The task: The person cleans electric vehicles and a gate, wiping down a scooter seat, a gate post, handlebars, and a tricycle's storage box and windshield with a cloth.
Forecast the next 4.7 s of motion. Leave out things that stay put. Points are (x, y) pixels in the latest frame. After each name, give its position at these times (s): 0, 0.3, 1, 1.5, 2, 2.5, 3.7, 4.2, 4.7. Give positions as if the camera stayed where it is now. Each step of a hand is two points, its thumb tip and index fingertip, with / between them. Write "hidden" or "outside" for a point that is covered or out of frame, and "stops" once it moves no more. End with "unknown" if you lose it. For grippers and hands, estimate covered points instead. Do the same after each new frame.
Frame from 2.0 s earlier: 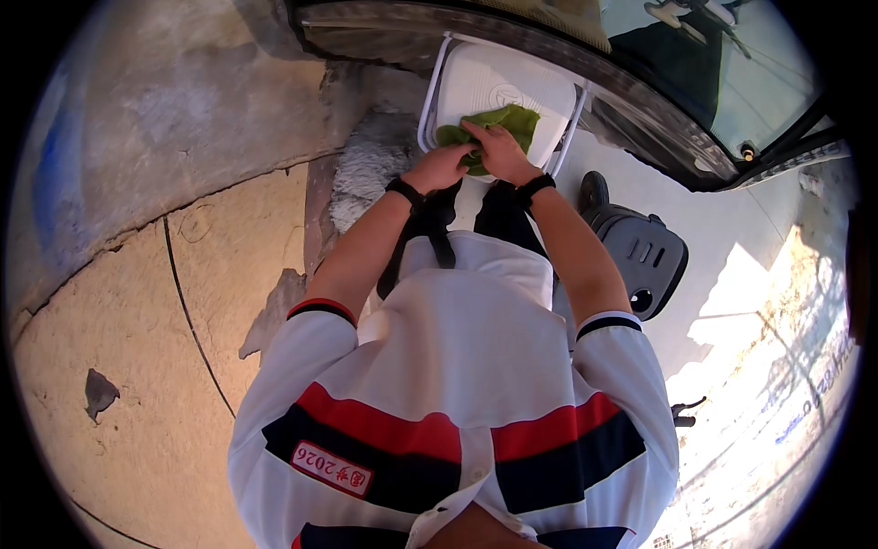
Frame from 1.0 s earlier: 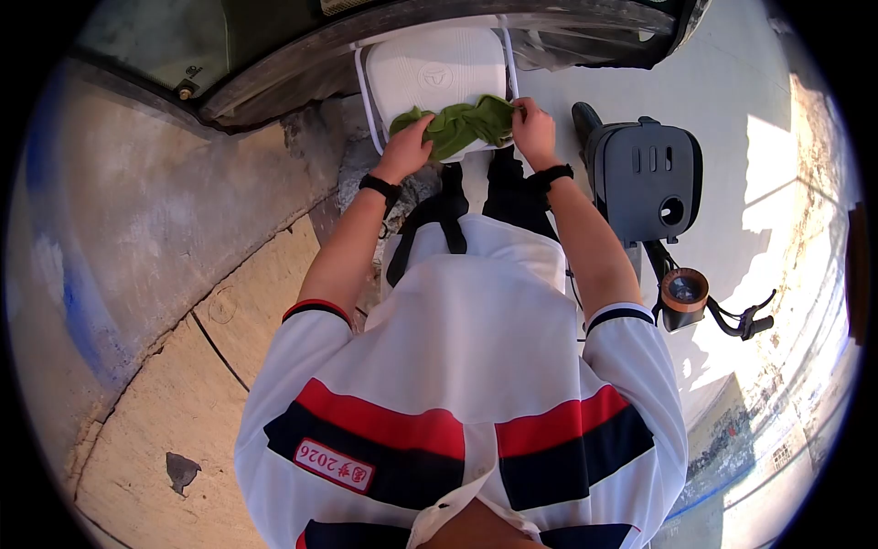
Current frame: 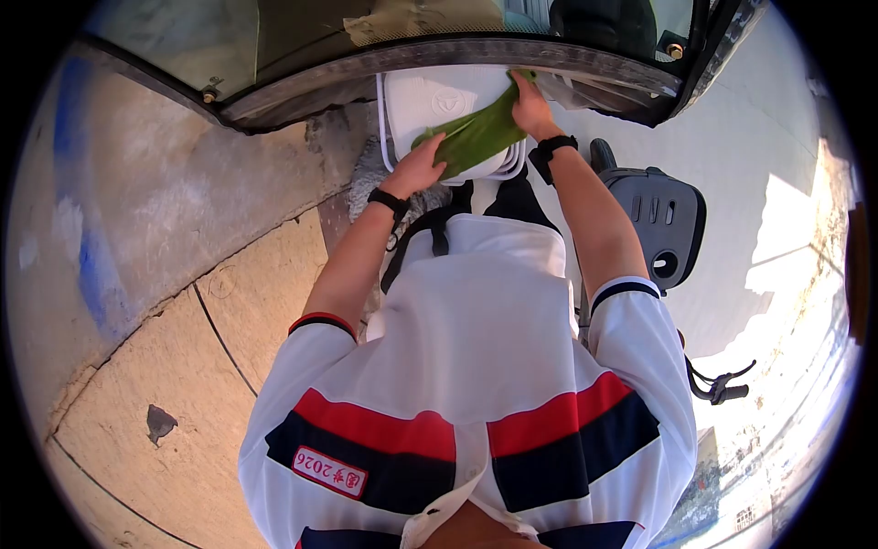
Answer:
green cloth: (476, 135) (475, 135) (467, 163) (444, 185) (429, 182) (434, 174) (416, 172) (417, 158) (433, 133)
left hand: (443, 164)/(442, 133) (442, 162)/(441, 134) (433, 177)/(436, 160) (406, 190)/(409, 178) (400, 188)/(397, 163) (390, 166)/(394, 151) (389, 179)/(394, 170) (387, 160)/(385, 135) (399, 131)/(387, 103)
right hand: (517, 99)/(512, 70) (519, 113)/(512, 81) (516, 169)/(510, 151) (490, 187)/(490, 170) (465, 172)/(456, 150) (470, 161)/(463, 131) (424, 150)/(399, 130) (444, 153)/(436, 122) (477, 136)/(478, 99)

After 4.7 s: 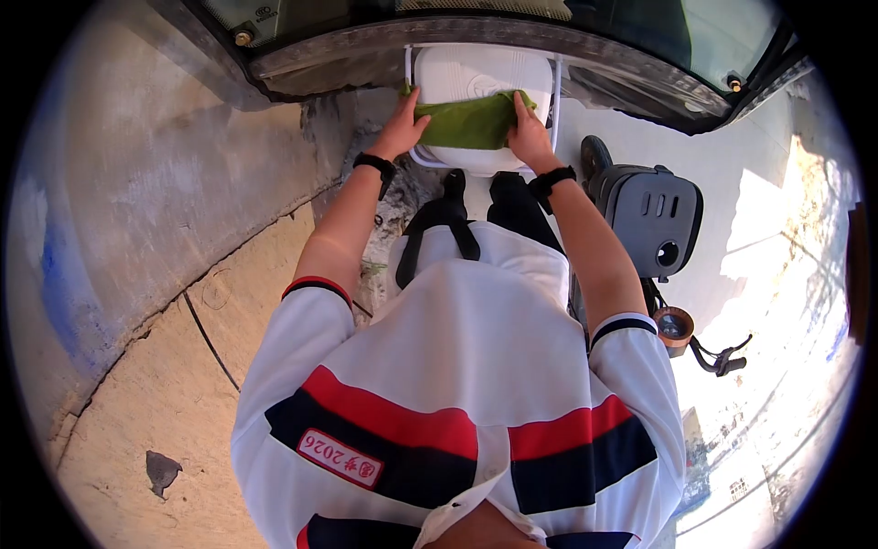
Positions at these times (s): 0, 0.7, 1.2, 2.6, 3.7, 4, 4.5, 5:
green cloth: (466, 121) (468, 109) (460, 121) (491, 108) (530, 120) (511, 125) (505, 114) (535, 116)
white storage box lid: (483, 102) (483, 102) (483, 102) (489, 87) (518, 95) (518, 90) (506, 72) (527, 86)
left hand: (429, 117)/(415, 86) (427, 89)/(415, 61) (425, 147)/(418, 116) (424, 125)/(423, 88) (478, 124)/(492, 100) (483, 131)/(497, 100) (461, 134)/(478, 101) (508, 131)/(536, 95)
right hand: (512, 127)/(517, 91) (516, 129)/(515, 92) (494, 148)/(498, 108) (558, 122)/(566, 114) (583, 115)/(602, 121) (547, 126)/(566, 128) (546, 92)/(557, 76) (568, 103)/(574, 88)

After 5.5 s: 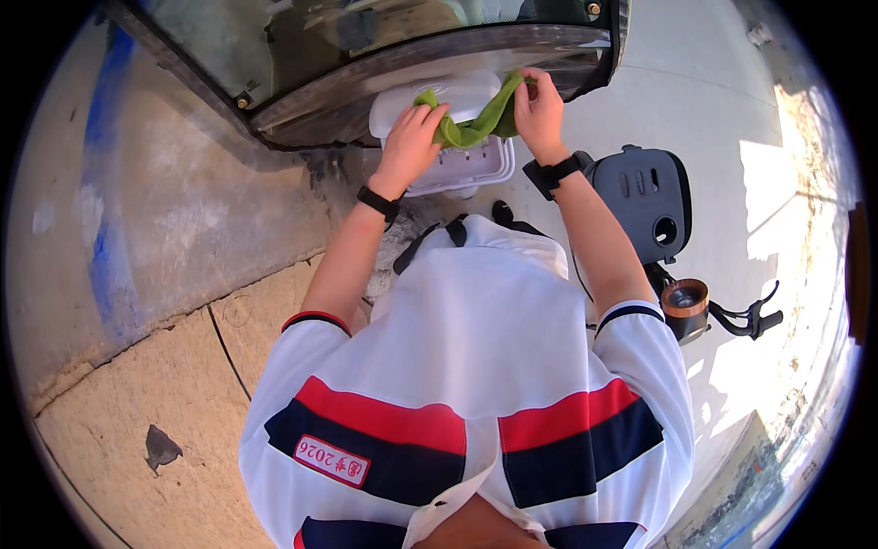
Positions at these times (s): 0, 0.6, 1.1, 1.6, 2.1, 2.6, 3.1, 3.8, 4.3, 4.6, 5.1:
green cloth: (475, 126) (415, 114) (427, 116) (402, 113) (407, 124) (402, 128) (422, 141) (429, 157) (432, 163) (439, 161) (440, 166)
white storage box lid: (438, 108) (428, 102) (432, 101) (427, 102) (427, 106) (425, 108) (434, 120) (436, 126) stops
left hand: (438, 138)/(448, 105) (413, 136)/(403, 109) (415, 133)/(395, 102) (403, 137)/(379, 104) (391, 128)/(375, 109) (370, 124)/(352, 112) (419, 165)/(397, 127) (417, 175)/(410, 152) (417, 178)/(413, 160) (416, 177)/(411, 164) (409, 166)/(404, 161)
right hand: (518, 84)/(521, 75) (426, 116)/(428, 107) (471, 91)/(473, 90) (406, 136)/(402, 115) (428, 144)/(418, 112) (422, 148)/(418, 112) (435, 165)/(429, 133) (449, 154)/(441, 139) (451, 159)/(457, 140) (454, 149)/(474, 128) (449, 158)/(461, 119)

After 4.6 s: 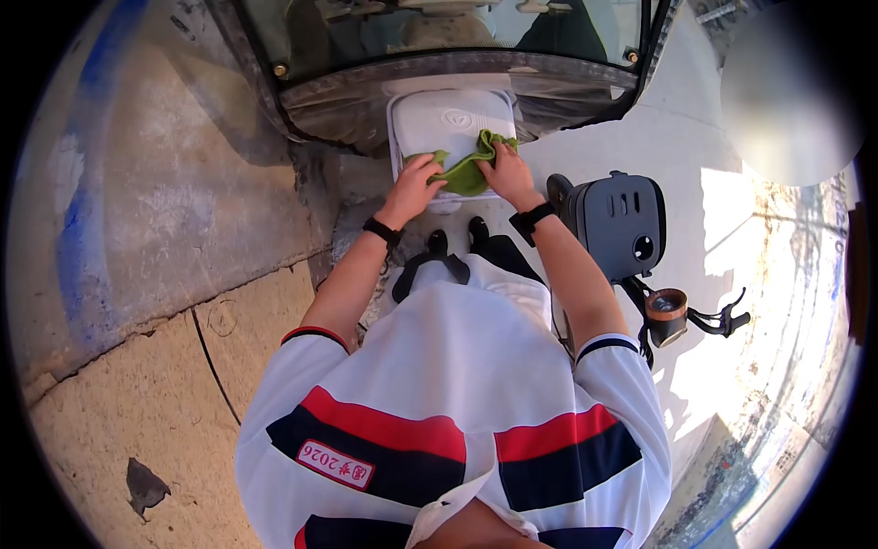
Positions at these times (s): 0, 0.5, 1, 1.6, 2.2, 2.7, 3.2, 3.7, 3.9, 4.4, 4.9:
green cloth: (464, 170) (459, 176) (444, 161) (456, 157) (443, 159) (458, 166) (448, 166) (452, 163) (453, 160) (459, 159) (466, 174)
left hand: (442, 183)/(439, 170) (431, 172)/(427, 166) (414, 166)/(406, 158) (422, 172)/(413, 168) (423, 175)/(411, 171) (430, 184)/(416, 177) (425, 187)/(416, 182) (430, 185)/(418, 181) (432, 183)/(420, 177) (434, 188)/(427, 179) (457, 203)/(457, 192)
right hand: (478, 160)/(496, 143) (467, 168)/(480, 133) (457, 159)/(458, 122) (479, 150)/(495, 115) (460, 164)/(449, 131) (479, 171)/(490, 137) (470, 170)/(465, 138) (472, 164)/(464, 133) (476, 159)/(476, 127) (484, 167)/(482, 133) (491, 186)/(474, 174)

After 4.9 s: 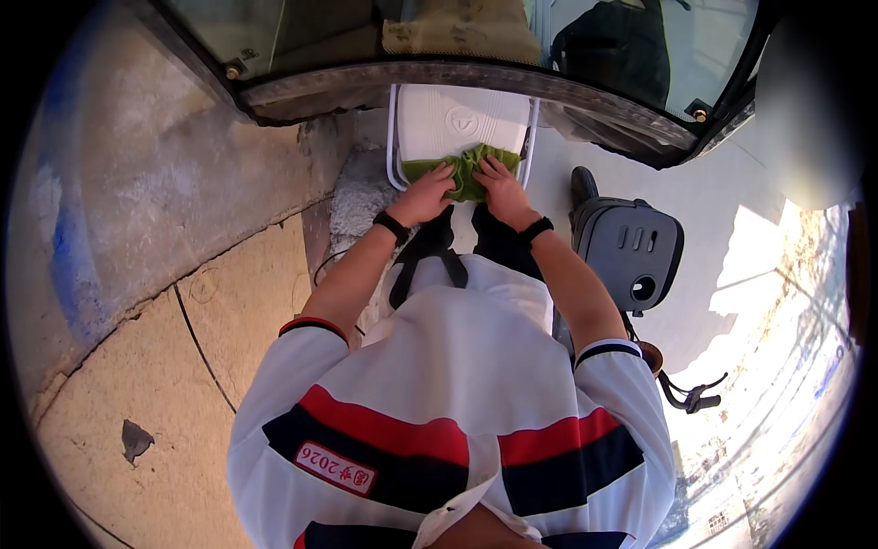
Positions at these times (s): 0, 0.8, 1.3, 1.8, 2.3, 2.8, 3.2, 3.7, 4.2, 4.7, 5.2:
green cloth: (465, 172) (463, 156) (463, 153) (475, 146) (460, 168) (438, 187) (441, 148) (448, 117) (487, 81) (573, 88) (551, 76)
left hand: (447, 202)/(450, 190) (428, 175)/(426, 154) (444, 182)/(439, 151) (451, 162)/(452, 140) (438, 193)/(443, 180) (410, 197)/(406, 185) (381, 160)/(374, 149) (342, 123)/(337, 112) (361, 74)/(355, 57) (436, 56)/(437, 40) (434, 57)/(437, 41)
right hand: (490, 191)/(475, 173) (492, 141)/(487, 111) (485, 144)/(480, 107) (505, 159)/(505, 127) (476, 187)/(473, 155) (460, 184)/(460, 170) (510, 152)/(511, 134) (576, 135)/(594, 132) (623, 110)/(637, 107) (688, 123)/(702, 117) (627, 99)/(664, 86)

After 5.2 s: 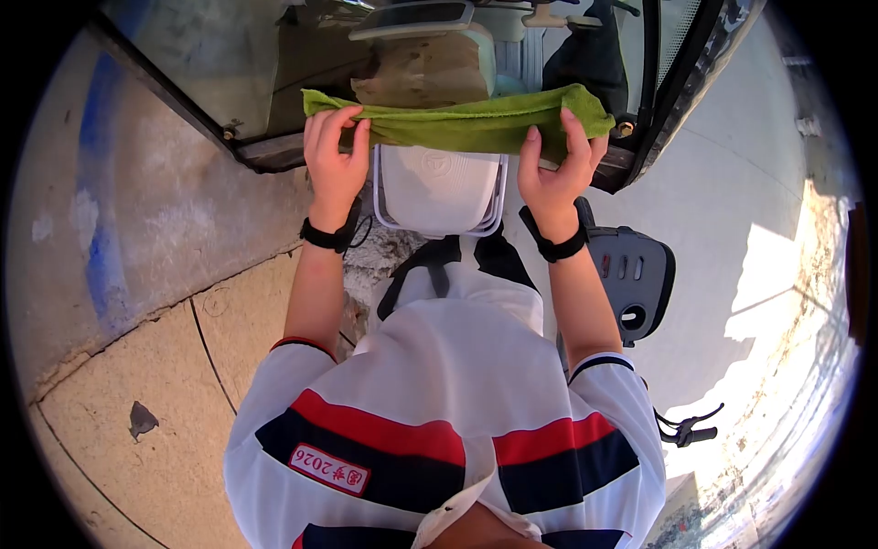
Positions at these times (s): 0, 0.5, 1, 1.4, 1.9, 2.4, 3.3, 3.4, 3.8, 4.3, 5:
green cloth: (453, 124) (350, 131) (328, 136) (406, 112) (417, 112) (320, 110) (437, 88) (412, 83) (326, 90) (292, 115) (341, 100)
left hand: (363, 121)/(359, 109) (279, 137)/(259, 123) (271, 135)/(254, 120) (335, 130)/(319, 97) (372, 142)/(345, 96) (289, 133)/(243, 110) (382, 118)/(355, 64) (358, 108)/(326, 60) (289, 118)/(251, 86) (256, 136)/(225, 112) (296, 139)/(268, 101)
right hand: (537, 129)/(565, 107) (388, 133)/(377, 98) (364, 144)/(335, 109) (509, 112)/(555, 71) (517, 94)/(571, 51) (366, 107)/(364, 62) (520, 81)/(602, 52) (499, 72)/(577, 26) (402, 79)/(405, 11) (358, 121)/(333, 69) (437, 110)/(434, 48)

